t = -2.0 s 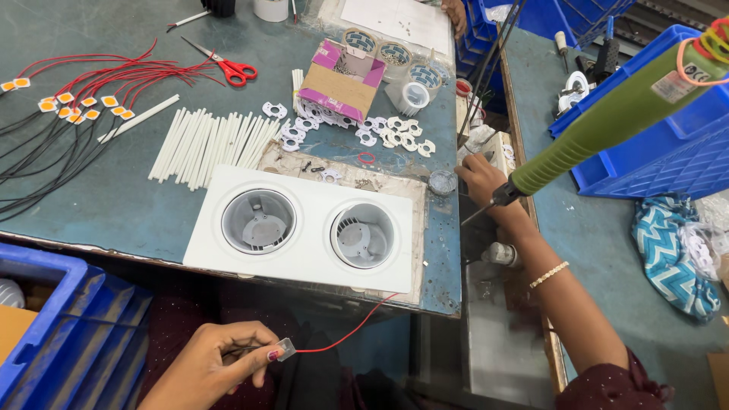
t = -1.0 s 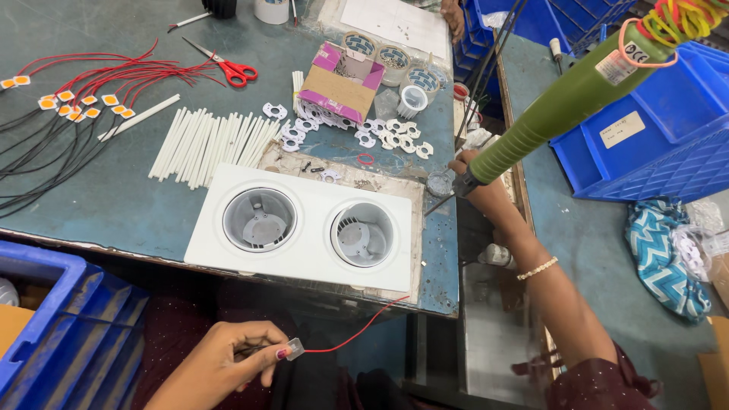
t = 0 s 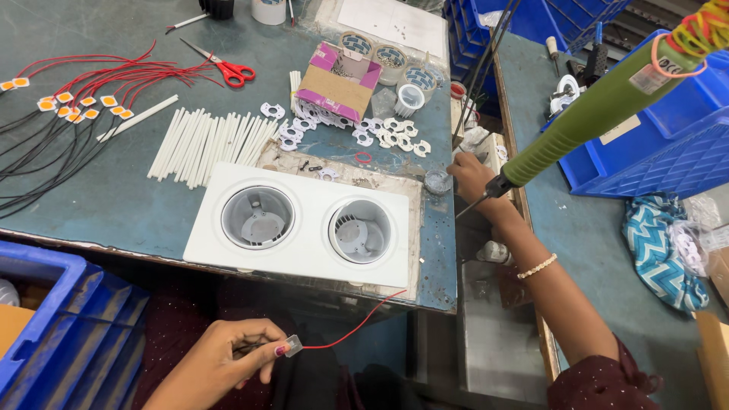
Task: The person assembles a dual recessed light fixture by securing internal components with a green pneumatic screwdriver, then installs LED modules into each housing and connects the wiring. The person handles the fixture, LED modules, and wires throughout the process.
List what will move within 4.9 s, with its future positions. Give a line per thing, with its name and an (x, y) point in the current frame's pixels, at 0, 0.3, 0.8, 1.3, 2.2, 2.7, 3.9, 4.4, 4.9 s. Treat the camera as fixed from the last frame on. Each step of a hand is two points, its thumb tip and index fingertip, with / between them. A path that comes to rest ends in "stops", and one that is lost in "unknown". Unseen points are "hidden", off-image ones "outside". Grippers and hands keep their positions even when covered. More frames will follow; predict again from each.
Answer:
LED module with red and black wires: (293, 345) (278, 350) (318, 342) (406, 307) (423, 298) (421, 295) (394, 299) (381, 301) (383, 294)
small white paste applicator stick: hidden hidden hidden (486, 222) (433, 307) (431, 309) (462, 183) (459, 195) (459, 195)
left hand: (286, 348)/(291, 352) (268, 355)/(275, 356) (306, 347)/(314, 354) (396, 311)/(403, 321) (410, 304)/(419, 310) (405, 294)/(413, 306) (384, 298)/(394, 304) (370, 301)/(381, 305) (361, 297)/(374, 282)
right hand: (461, 176)/(450, 172) (460, 175)/(453, 174) (472, 181)/(468, 178) (500, 225)/(494, 222) (444, 324)/(443, 317) (451, 330)/(438, 320) (477, 182)/(475, 179) (543, 206)/(538, 198) (410, 311)/(389, 286)

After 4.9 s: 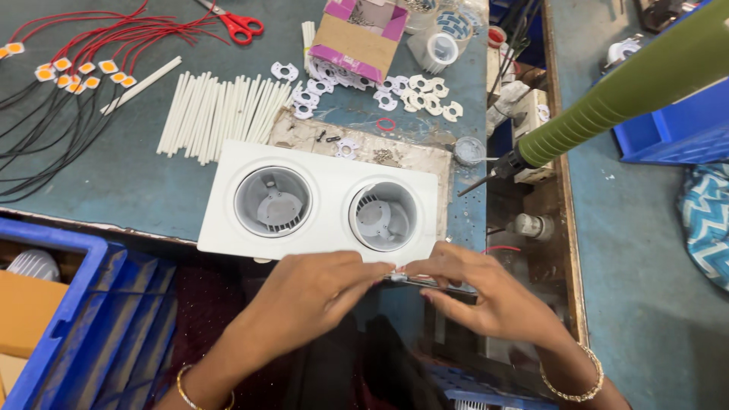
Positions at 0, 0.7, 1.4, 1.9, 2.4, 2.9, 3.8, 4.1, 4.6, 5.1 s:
LED module with red and black wires: (398, 274) (367, 215) (367, 215) stops
white plastic LED holder ring: hidden hidden hidden hidden (392, 70) (359, 216) (376, 214) stops
left hand: (372, 284)/(388, 267) (364, 212)/(351, 200) (354, 200)/(342, 149) (356, 198)/(341, 139) (353, 202)/(335, 138) (350, 197)/(331, 140) (359, 210)/(357, 192) (358, 216)/(356, 195) (359, 220)/(362, 190) (357, 203)/(358, 191)
right hand: (427, 298)/(405, 270) (405, 234)/(370, 210) (420, 150)/(409, 142) (372, 101)/(390, 99) (395, 82)/(403, 88) (357, 230)/(369, 213) (413, 238)/(415, 218) (380, 252)/(381, 236) (372, 254)/(375, 232) (374, 255)/(377, 234)

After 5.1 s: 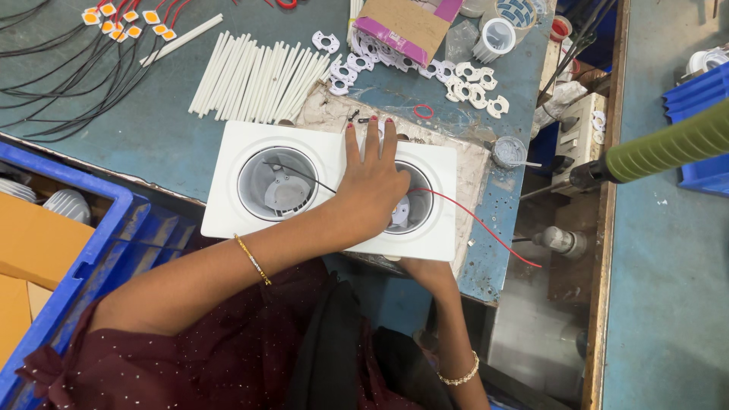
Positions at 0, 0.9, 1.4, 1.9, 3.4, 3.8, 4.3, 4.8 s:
white dual recessed light fixture: (334, 190) (333, 188) (331, 190) (331, 190) (331, 190) (328, 188) (319, 196) (308, 208)
LED module with red and black wires: (395, 210) (391, 205) (390, 206) (390, 206) (387, 210) (384, 223) (378, 218) (372, 216)
white plastic LED holder ring: (400, 212) (397, 209) (396, 209) (395, 209) (394, 213) (391, 225) (383, 220) (380, 217)
left hand: (382, 200)/(385, 187) (380, 214)/(387, 192) (379, 212)/(390, 187) (382, 216)/(389, 186) (378, 218)/(376, 198) (376, 224)/(373, 215) (379, 232)/(376, 215) (374, 224)/(361, 217)
right hand: (393, 253)/(399, 232) (388, 252)/(398, 227) (390, 253)/(398, 232) (390, 254)/(396, 230) (386, 251)/(392, 227) (362, 259)/(375, 233) (370, 254)/(387, 204) (393, 221)/(384, 194)

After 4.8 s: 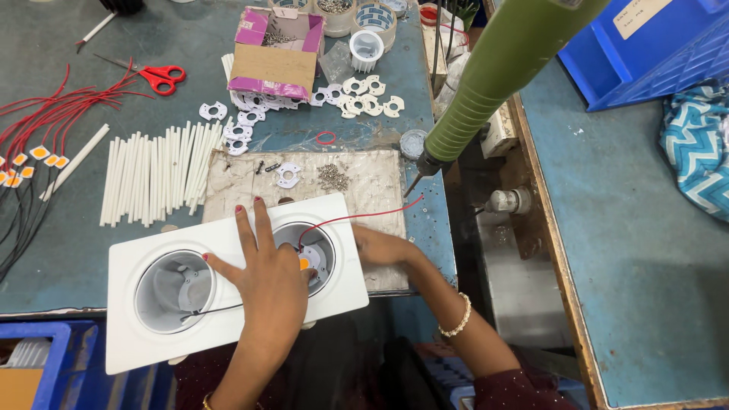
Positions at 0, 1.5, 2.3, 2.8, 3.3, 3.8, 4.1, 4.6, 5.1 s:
white dual recessed light fixture: (235, 280) (253, 272) (260, 264) (257, 264) (252, 264) (253, 266) (258, 266) stops
LED module with red and black wires: (303, 263) hidden hidden hidden (335, 253) (333, 253) (335, 254) (335, 254) hidden
green pneumatic screwdriver: (501, 59) (501, 59) (501, 59) (501, 59) (518, 92) (520, 201) (437, 224) (311, 129) (253, 136)
white plastic LED holder ring: (310, 262) (335, 256) hidden hidden (339, 254) (337, 253) (339, 255) (339, 254) hidden
left hand: (306, 270)/(289, 270) (299, 272)/(299, 279) (304, 269)/(300, 273) (304, 261)/(302, 268) (299, 270)/(299, 276) (304, 266)/(303, 276) stops
right hand: (332, 255)/(317, 231) (413, 211)/(408, 202) (423, 203)/(428, 203) (429, 210)/(431, 194) (611, 88)/(524, 82) (626, 119)/(562, 176) (602, 124)/(497, 194) (503, 114)/(350, 165) (413, 142)/(303, 179)

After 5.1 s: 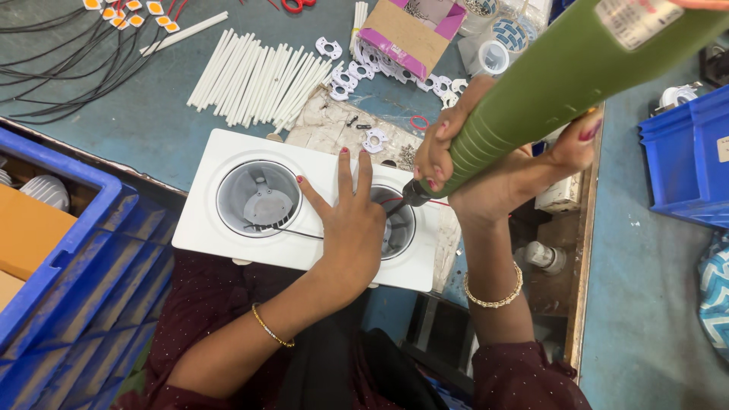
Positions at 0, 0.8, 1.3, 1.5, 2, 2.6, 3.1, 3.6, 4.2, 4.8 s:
white dual recessed light fixture: (312, 208) (311, 207) (312, 204) (313, 206) (317, 208) (331, 209) stops
green pneumatic screwdriver: (541, 85) (511, 106) (510, 107) (498, 100) (586, 100) (657, 235) (645, 284) (640, 295) (673, 354) (608, 285)
left hand: (372, 223)/(366, 229) (380, 214)/(368, 226) (377, 216)/(368, 224) (379, 218)/(368, 226) (371, 224)/(367, 227) (405, 174)/(397, 163) (420, 150)/(428, 147) (429, 141)/(434, 139) (379, 259)/(383, 245) (362, 301)/(376, 265)
right hand: (620, 159)/(458, 145) (561, 172)/(426, 158) (571, 167)/(435, 153) (554, 161)/(431, 147) (700, 173)/(502, 142) outside/(604, 248) (725, 358)/(593, 282) (723, 363)/(569, 294) outside/(647, 354) (685, 298)/(646, 293)

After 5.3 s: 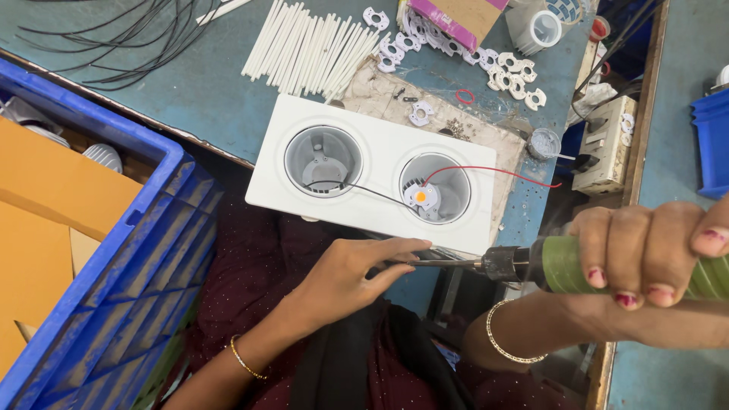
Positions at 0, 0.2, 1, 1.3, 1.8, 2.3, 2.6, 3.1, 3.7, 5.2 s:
green pneumatic screwdriver: (655, 264) (663, 260) (654, 162) (638, 155) (625, 149) (627, 160) (621, 160) (630, 119) (656, 127) (707, 180)
left hand: (409, 272)/(425, 240) (417, 268)/(436, 239) (421, 193)/(410, 184) (416, 195)/(403, 192) (416, 194)/(402, 195) (415, 196)/(398, 198) (416, 195)/(398, 199) (418, 198)/(397, 203) (423, 198)/(413, 194) (427, 227)/(426, 223)
right hand: outside/(701, 258) outside/(718, 254) outside/(599, 169) (720, 245)/(565, 174) (698, 233)/(540, 167) (694, 235)/(533, 165) (657, 223)/(508, 164) (710, 182)/(524, 148) outside/(561, 158) outside/(688, 186)

